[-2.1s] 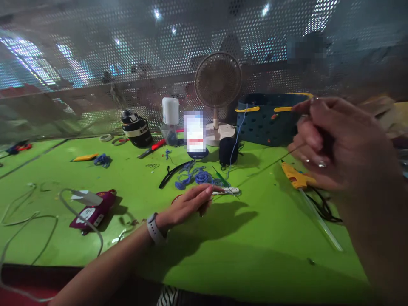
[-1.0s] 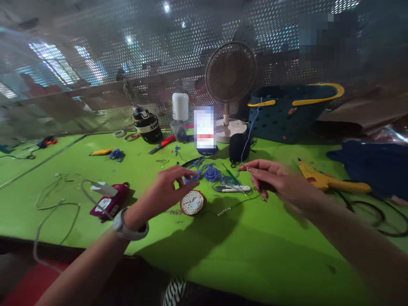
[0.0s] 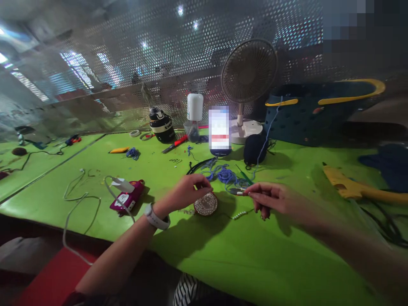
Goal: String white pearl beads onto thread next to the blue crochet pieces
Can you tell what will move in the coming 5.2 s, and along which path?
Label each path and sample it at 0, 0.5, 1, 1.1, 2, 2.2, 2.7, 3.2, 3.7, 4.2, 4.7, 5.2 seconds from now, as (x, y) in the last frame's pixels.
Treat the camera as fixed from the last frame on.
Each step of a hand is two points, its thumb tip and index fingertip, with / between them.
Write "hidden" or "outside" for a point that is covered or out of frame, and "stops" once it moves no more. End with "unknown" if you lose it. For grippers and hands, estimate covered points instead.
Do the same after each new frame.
green thread with needle and strung pearls: (247, 212) (244, 213) (247, 211) (247, 211) (247, 212) (248, 212) (247, 211) (246, 213) (253, 210) (268, 201) (276, 199) (276, 208)
white pearl bead: hidden (230, 180) (239, 179) (240, 179) (240, 179) (241, 180) (250, 189) hidden hidden hidden hidden hidden
left hand: (212, 192)/(212, 193) (232, 170)/(230, 176) (240, 176)/(239, 182) (241, 176)/(239, 183) (240, 178)/(239, 182) (240, 178)/(240, 183) (248, 188)/(245, 187) (253, 194)/(252, 194) (259, 196)/(259, 195) (270, 207)/(266, 207) (266, 201)/(271, 196) (232, 217)/(233, 213)
right hand: (248, 195)/(244, 196) (248, 194)/(245, 196) (249, 193)/(245, 196) (249, 193)/(245, 196) (250, 194)/(246, 197) (250, 193)/(246, 197) (248, 191)/(248, 196) (257, 199)/(249, 173) (257, 189)/(253, 184) (269, 176)/(264, 180) (292, 163)/(281, 166) (314, 153)/(305, 157)

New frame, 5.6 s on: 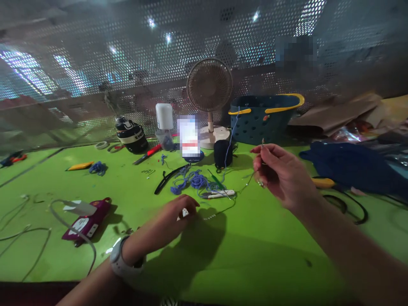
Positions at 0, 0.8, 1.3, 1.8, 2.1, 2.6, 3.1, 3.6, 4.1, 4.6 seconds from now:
green thread with needle and strung pearls: (228, 207) (231, 197) (231, 196) (226, 195) (226, 195) (229, 195) (231, 194) (230, 195) (231, 196) (225, 191)
left hand: (195, 216)/(196, 219) (229, 200)/(231, 190) (232, 192)/(231, 194) (228, 186)/(226, 192) (227, 187)/(225, 193) (222, 185)/(235, 194) (219, 182)/(232, 192) (217, 180)/(227, 191) (224, 188)/(230, 196) (224, 189)/(224, 198)
right hand: (258, 150)/(254, 154) (235, 162)/(229, 167) (233, 162)/(227, 167) (227, 188)/(223, 183) (227, 191)/(229, 195) (231, 181)/(233, 185) (232, 176)/(234, 179) (233, 189)/(236, 190) (235, 190)/(239, 195) (250, 173)/(237, 157)

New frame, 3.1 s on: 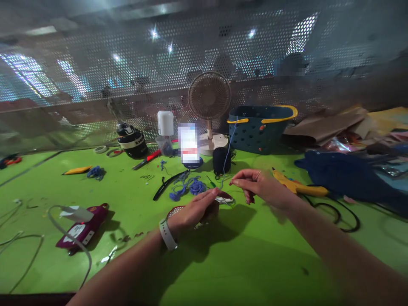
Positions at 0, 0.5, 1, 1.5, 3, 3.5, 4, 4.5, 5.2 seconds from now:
green thread with needle and strung pearls: (229, 201) (229, 202) (230, 203) (224, 198) (241, 201) (227, 211) (226, 211) (217, 215) (212, 216)
left hand: (218, 190)/(231, 199) (217, 188)/(226, 198) (224, 195)/(229, 203) (223, 196)/(223, 205) (219, 219)/(220, 216) (179, 212)/(182, 210) (181, 217)/(181, 218) (201, 186)/(199, 183) (203, 192)/(204, 183)
right hand: (231, 184)/(232, 186) (232, 196)/(234, 197) (234, 197)/(238, 202) (248, 181)/(236, 165) (278, 143)/(275, 148) (256, 162)/(252, 163) (251, 167)/(248, 168) (222, 192)/(220, 194) (211, 205)/(214, 209)

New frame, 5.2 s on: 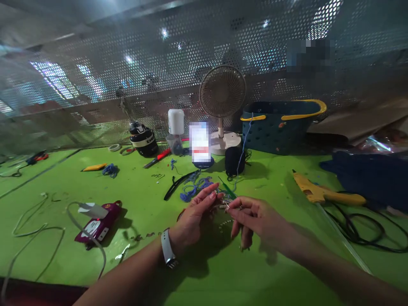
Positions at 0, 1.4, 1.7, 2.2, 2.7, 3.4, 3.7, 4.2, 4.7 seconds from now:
green thread with needle and strung pearls: (226, 222) (226, 223) (226, 224) (226, 223) (227, 223) (227, 223) (227, 222) (230, 218) (250, 214)
white pearl bead: (217, 196) hidden hidden hidden (219, 202) (223, 204) (225, 205) hidden hidden
right hand: (226, 210)/(228, 214) (224, 212)/(225, 218) (223, 213)/(224, 218) (223, 213)/(224, 219) (225, 214)/(224, 221) (225, 215)/(226, 221) (224, 211)/(223, 216) (230, 214)/(223, 203) (251, 191)/(247, 196)

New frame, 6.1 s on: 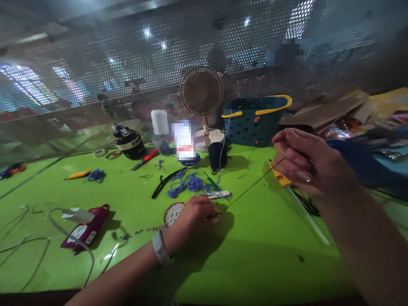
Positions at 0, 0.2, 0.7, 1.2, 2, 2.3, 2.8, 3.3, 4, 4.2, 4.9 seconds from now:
green thread with needle and strung pearls: (237, 199) (236, 207) (222, 211) (218, 211) (214, 211) (211, 211) (209, 212) (209, 212) (210, 208) (209, 211) (214, 211)
left hand: (220, 219)/(222, 218) (210, 221)/(215, 210) (177, 217)/(181, 212) (178, 214)/(179, 217) (208, 186)/(205, 189) (203, 185)/(201, 183) (203, 188)/(204, 184) (203, 188)/(202, 184) (208, 193)/(203, 184) (206, 191)/(202, 182) (213, 198)/(204, 178)
right hand: (283, 133)/(276, 142) (276, 139)/(270, 147) (263, 165)/(261, 172) unknown

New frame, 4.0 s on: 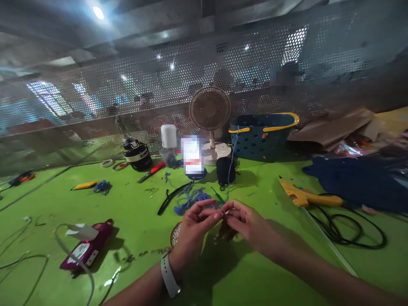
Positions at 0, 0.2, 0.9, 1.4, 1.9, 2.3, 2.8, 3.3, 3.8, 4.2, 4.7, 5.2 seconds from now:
green thread with needle and strung pearls: (222, 231) (221, 234) (226, 235) (245, 230) (260, 218) (261, 219) (254, 233) (238, 236) (238, 236) (229, 235) (222, 233) (221, 233)
white pearl bead: hidden hidden hidden hidden hidden hidden hidden hidden hidden (213, 216) (213, 204) (214, 207)
left hand: (219, 214)/(214, 203) (217, 211)/(212, 201) (224, 219)/(214, 196) (236, 231)/(232, 210) (240, 244)/(241, 236) (238, 243)/(241, 240) (223, 239)/(226, 228) (186, 231)/(188, 226) (188, 229)/(186, 230) (214, 217)/(210, 213) (213, 206)/(214, 196) (215, 209)/(217, 201)
right hand: (219, 216)/(222, 216) (219, 220)/(220, 212) (222, 216)/(218, 213) (247, 189)/(246, 202) (294, 153)/(289, 157) (299, 151)/(296, 158) (289, 153)/(287, 158) (277, 162)/(273, 165) (271, 167)/(264, 170) (232, 207)/(229, 214) (221, 220)/(218, 224) (218, 223)/(218, 229)

